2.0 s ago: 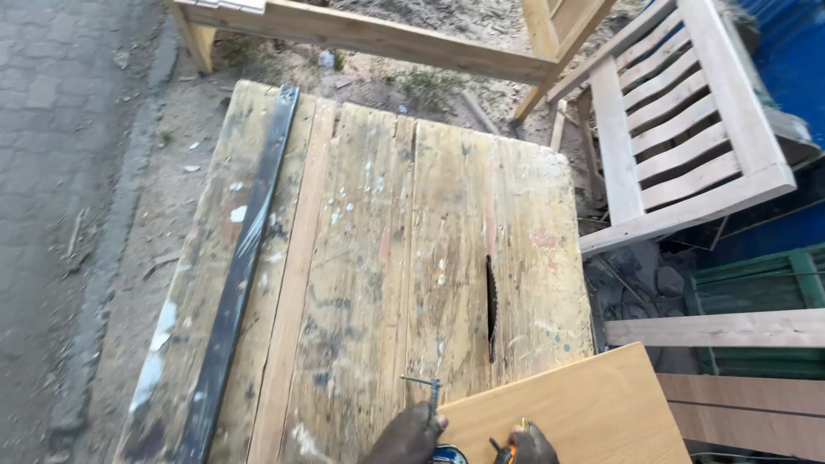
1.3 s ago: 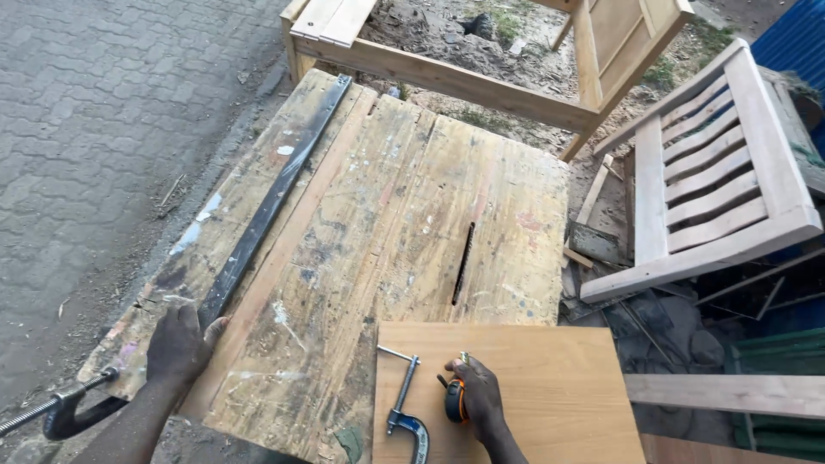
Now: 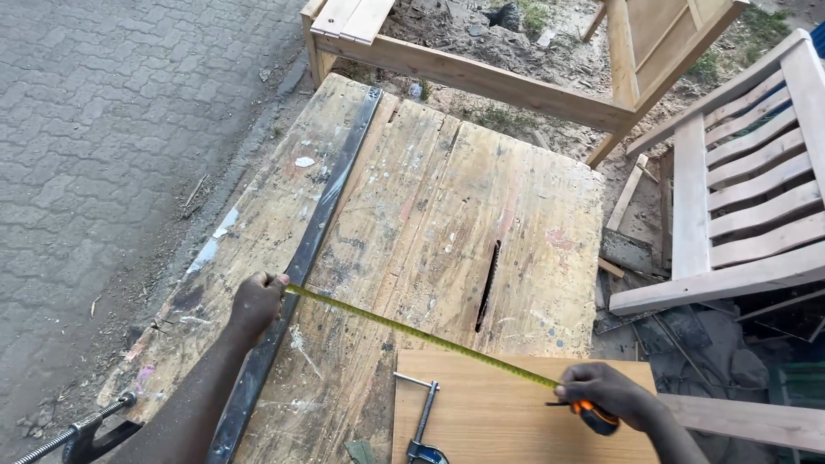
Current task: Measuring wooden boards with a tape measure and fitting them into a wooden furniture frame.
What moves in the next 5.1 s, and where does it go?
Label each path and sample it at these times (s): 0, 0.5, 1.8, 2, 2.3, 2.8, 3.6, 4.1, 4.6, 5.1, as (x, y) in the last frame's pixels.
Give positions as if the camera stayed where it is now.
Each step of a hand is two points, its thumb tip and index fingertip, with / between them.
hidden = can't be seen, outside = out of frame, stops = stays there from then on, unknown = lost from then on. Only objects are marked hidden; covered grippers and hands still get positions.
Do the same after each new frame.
orange and black tape measure: (597, 416) (584, 359) (525, 310) (524, 308) (524, 310) (520, 311) stops
long dark metal guide bar: (304, 258) (312, 243) (310, 241) (312, 242) (314, 241) (314, 236) (302, 250) (302, 246) stops
left hand: (285, 282)/(286, 286) (296, 324)/(273, 311) (282, 316)/(270, 308) (283, 320)/(271, 311) (285, 325)/(270, 310) (284, 320)/(267, 303) (185, 405)/(176, 416) (170, 437)/(181, 451) (174, 442)/(184, 411) (245, 393)/(214, 393)
right hand: (547, 390)/(560, 398) (555, 341)/(563, 348) (497, 290)/(497, 298) (496, 288)/(496, 296) (499, 290)/(497, 298) (496, 292)/(495, 298) stops

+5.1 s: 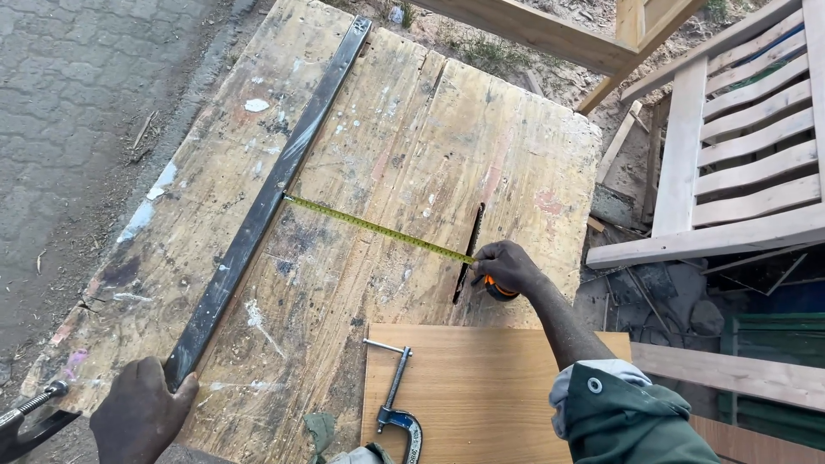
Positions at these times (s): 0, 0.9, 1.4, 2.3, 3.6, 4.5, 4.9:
long dark metal guide bar: (264, 206) (261, 211) (268, 198) (272, 193) (283, 176) stops
left hand: (198, 379)/(162, 378) (206, 362)/(168, 355) (275, 230)/(246, 216) (279, 227)/(249, 213) (287, 206)/(286, 198) stops

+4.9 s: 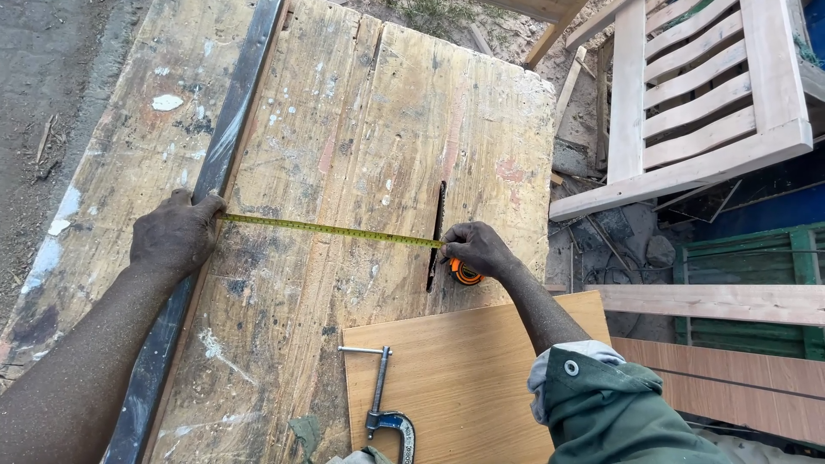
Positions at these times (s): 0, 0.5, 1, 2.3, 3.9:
orange and black tape measure: (465, 269) (477, 250) (474, 207) stops
long dark metal guide bar: (209, 189) (209, 186) (219, 175) stops
left hand: (220, 218)/(223, 208) (206, 222)/(182, 179) (221, 231)/(187, 198) (233, 200)/(192, 192) (235, 197)/(195, 192)
right hand: (447, 249)/(445, 255) (456, 231)/(456, 236) (454, 189)/(450, 191) stops

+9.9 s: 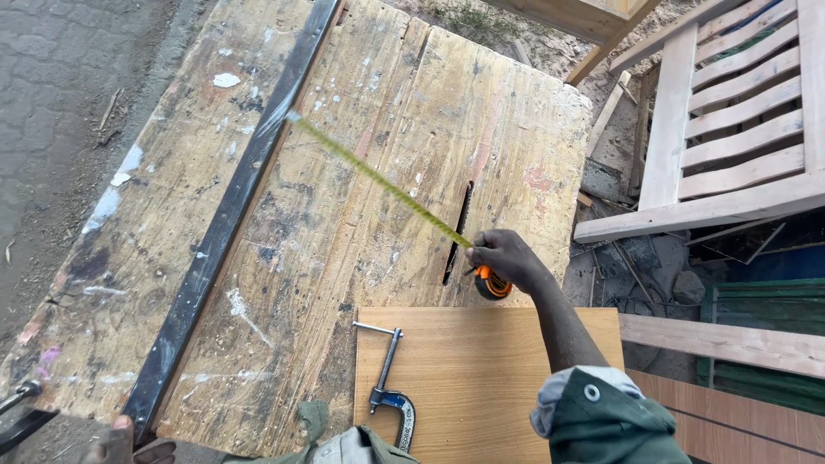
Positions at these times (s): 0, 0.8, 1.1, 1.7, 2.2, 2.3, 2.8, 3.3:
orange and black tape measure: (491, 282) (502, 376) (523, 373) stops
large black C-clamp with wing screw: (15, 412) (15, 412) outside (35, 410) (115, 383) (114, 375) (183, 387) (188, 368)
left hand: (104, 414)/(120, 427) outside outside outside outside outside (118, 446)/(110, 446) (107, 440)/(102, 452)
right hand: (473, 259)/(469, 256) (484, 376)/(504, 366) (433, 405)/(450, 386) outside/(96, 364) (80, 443)/(133, 349) (89, 438)/(143, 344) (111, 404)/(138, 386) outside

